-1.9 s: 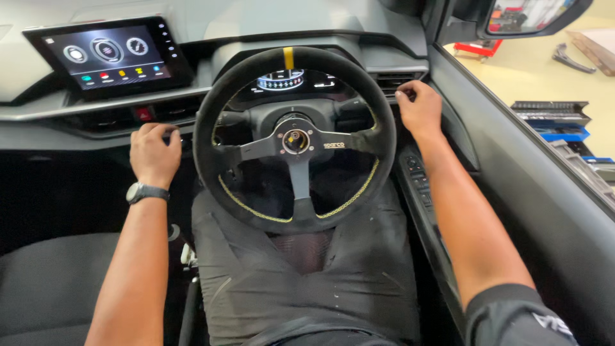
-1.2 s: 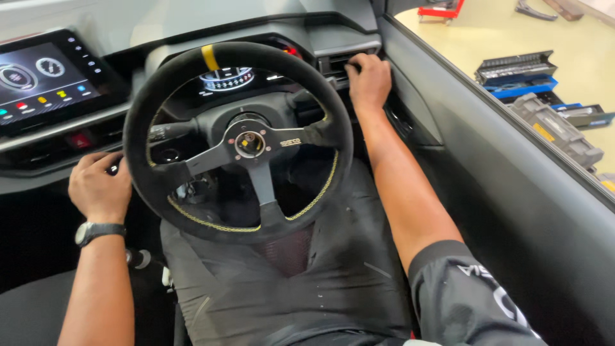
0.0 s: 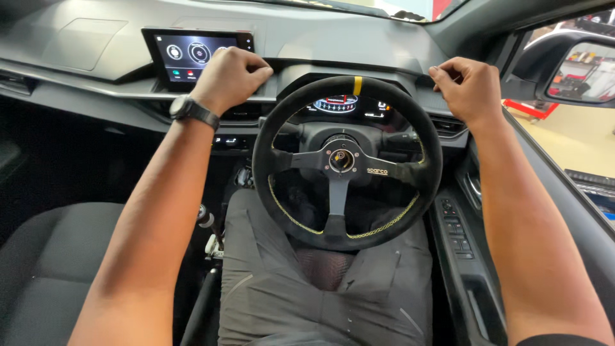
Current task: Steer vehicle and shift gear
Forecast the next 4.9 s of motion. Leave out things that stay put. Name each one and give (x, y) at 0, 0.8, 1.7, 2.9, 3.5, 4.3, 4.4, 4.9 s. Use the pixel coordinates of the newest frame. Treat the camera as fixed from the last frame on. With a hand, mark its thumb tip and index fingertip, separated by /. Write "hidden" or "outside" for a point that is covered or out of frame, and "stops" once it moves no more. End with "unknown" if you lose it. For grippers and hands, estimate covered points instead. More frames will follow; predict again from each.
left hand: (271, 74)/(271, 79) (355, 68)/(331, 109) (348, 67)/(334, 99) stops
right hand: (433, 74)/(435, 86) (349, 73)/(373, 108) (360, 69)/(390, 98) stops

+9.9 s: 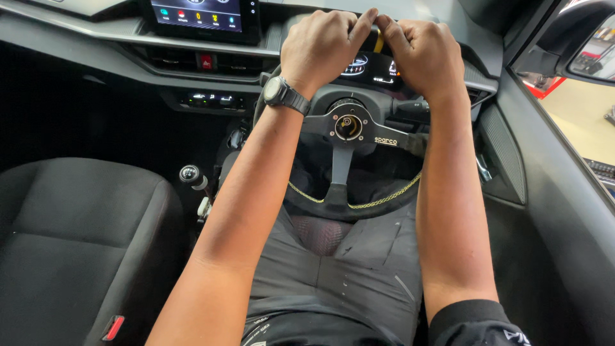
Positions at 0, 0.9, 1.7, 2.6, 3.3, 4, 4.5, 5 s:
left hand: (374, 18)/(349, 56) (374, 19)/(350, 56) (375, 18)/(350, 57) (374, 19)/(349, 66) (288, 99)/(277, 73) (253, 182)/(250, 175) (207, 173)/(203, 168) (209, 179)/(203, 171)
right hand: (385, 23)/(413, 62) (385, 23)/(413, 61) (386, 24)/(410, 63) (383, 24)/(410, 63) (437, 153)/(448, 135) (404, 214)/(404, 212) (398, 217)/(410, 221) (404, 214)/(414, 223)

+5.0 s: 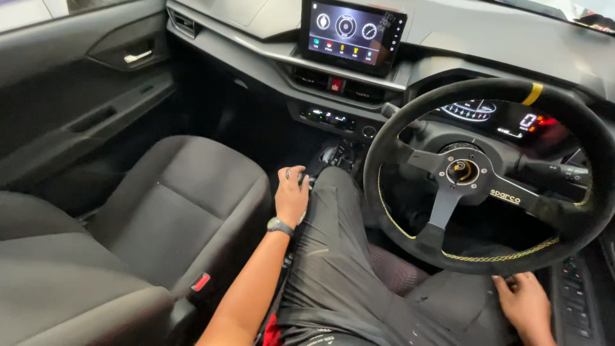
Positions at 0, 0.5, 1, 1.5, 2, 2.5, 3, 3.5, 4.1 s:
gear shift lever with black knob: (297, 178) (296, 178) (298, 177) (290, 177) (293, 166) (298, 163) (296, 166) (296, 166) (308, 159)
left hand: (308, 183)/(306, 174) (308, 180)/(305, 179) (307, 178)/(306, 178) (303, 175)/(296, 173) (303, 163)/(298, 154) (312, 162)/(303, 159) (349, 166)/(340, 137) (350, 156)/(346, 132) (316, 162)/(307, 164)
right hand: (496, 280)/(508, 296) (497, 282)/(506, 293) (495, 283)/(503, 289) (488, 287)/(500, 300) (486, 285)/(497, 292) (484, 286)/(496, 292) (490, 286)/(498, 294) (487, 283)/(494, 287) (484, 281)/(492, 285)

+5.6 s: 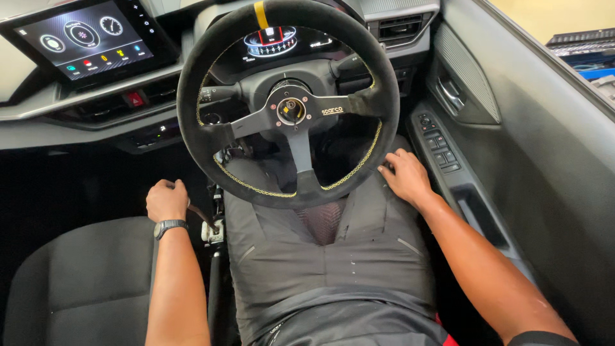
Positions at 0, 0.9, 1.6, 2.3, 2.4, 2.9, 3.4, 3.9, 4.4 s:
gear shift lever with black knob: (173, 190) (172, 191) (172, 190) (168, 198) (166, 202) (165, 229) (177, 224) (161, 233) (161, 233)
left hand: (180, 185)/(177, 190) (182, 186)/(178, 191) (181, 186)/(177, 191) (176, 191)/(173, 195) (176, 194)/(172, 199) (167, 221)/(165, 228) (174, 202)/(173, 199) (197, 91)/(189, 78) (195, 113)/(195, 114)

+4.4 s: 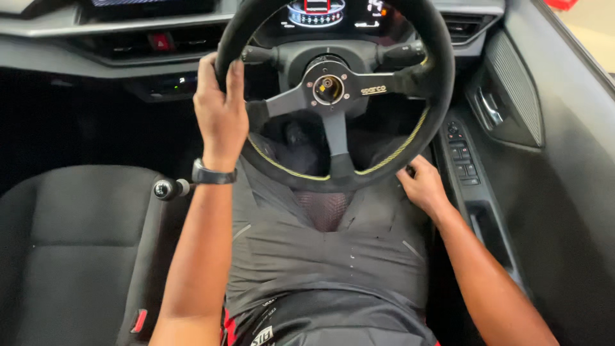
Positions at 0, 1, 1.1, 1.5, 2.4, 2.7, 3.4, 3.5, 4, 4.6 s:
black steering wheel with yellow stripe: (329, 88) (334, 87) (334, 87) (341, 87) (341, 91) (340, 88) (338, 88) (337, 87) (340, 88) (350, 91)
left hand: (237, 70)/(234, 72) (356, 199)/(342, 210) (366, 143)/(342, 158) outside (263, 148)/(260, 146) (266, 43)/(250, 33) (292, 9)/(273, 17) (287, 7)/(272, 8) (263, 172)/(268, 158) (420, 25)/(377, 20)

